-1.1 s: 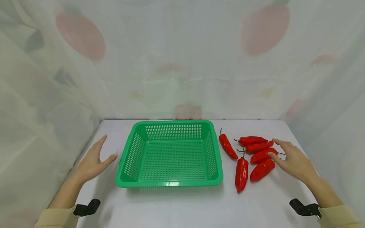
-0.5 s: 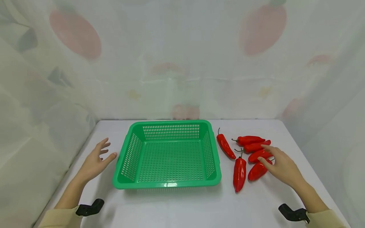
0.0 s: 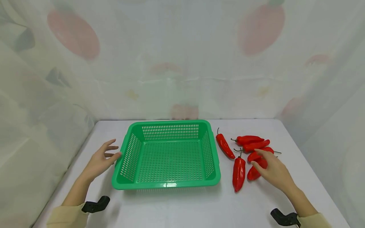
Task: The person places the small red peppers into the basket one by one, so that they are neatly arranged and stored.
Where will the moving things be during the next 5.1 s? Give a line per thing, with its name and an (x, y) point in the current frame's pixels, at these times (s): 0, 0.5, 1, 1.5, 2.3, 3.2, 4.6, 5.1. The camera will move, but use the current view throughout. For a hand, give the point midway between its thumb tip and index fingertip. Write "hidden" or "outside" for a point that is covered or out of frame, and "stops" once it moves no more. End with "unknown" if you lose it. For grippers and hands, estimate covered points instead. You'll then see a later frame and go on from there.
plump red pepper: (239, 174) (239, 174) (239, 174) (239, 174) (238, 174) (237, 174) (239, 160) (239, 153)
right hand: (252, 158) (248, 161) (244, 163) (242, 165) (234, 167) (232, 167) (236, 153) (235, 145)

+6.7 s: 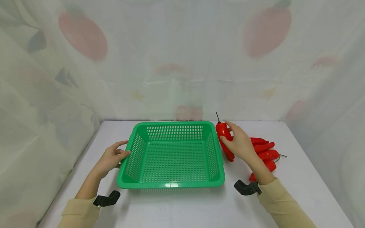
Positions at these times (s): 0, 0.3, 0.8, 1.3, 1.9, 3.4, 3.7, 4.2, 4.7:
plump red pepper: (225, 140) (218, 139) (206, 137) (196, 138) (182, 141) (161, 149) (161, 152) (155, 156) (149, 162)
right hand: (221, 130) (213, 129) (201, 127) (190, 128) (176, 132) (156, 142) (155, 144) (150, 148) (146, 154)

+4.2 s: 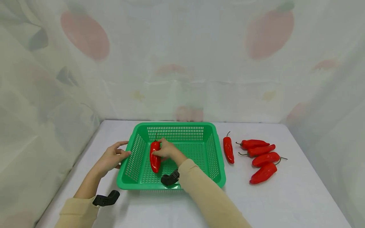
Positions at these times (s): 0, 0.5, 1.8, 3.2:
plump red pepper: (155, 156) (150, 162) (144, 168) (145, 168)
right hand: (150, 148) (147, 154) (143, 158) (156, 143)

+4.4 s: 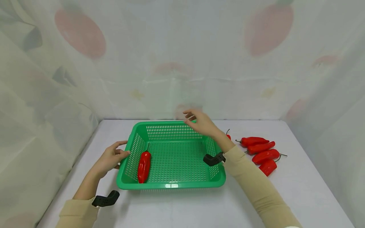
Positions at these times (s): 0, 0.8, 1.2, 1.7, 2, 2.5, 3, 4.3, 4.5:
slender red pepper: (228, 138) (228, 138) (228, 138) (228, 138) (228, 138) (228, 138) (228, 148) stops
right hand: (180, 118) (210, 115) (219, 123) (222, 135) (224, 140) (225, 142) stops

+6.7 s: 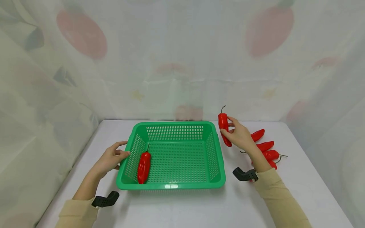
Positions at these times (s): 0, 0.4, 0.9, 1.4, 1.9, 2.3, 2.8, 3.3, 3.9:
slender red pepper: (224, 129) (218, 127) (208, 125) (200, 127) (190, 130) (182, 133) (175, 136) (169, 140) (164, 148)
right hand: (221, 124) (215, 122) (204, 120) (195, 121) (185, 124) (177, 127) (170, 130) (163, 134) (159, 142)

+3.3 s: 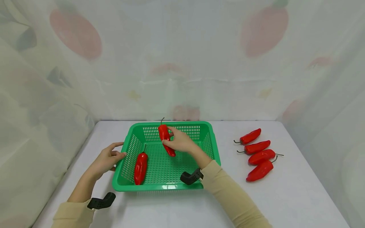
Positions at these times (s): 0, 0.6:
slender red pepper: (166, 141) (161, 149)
right hand: (160, 134) (156, 142)

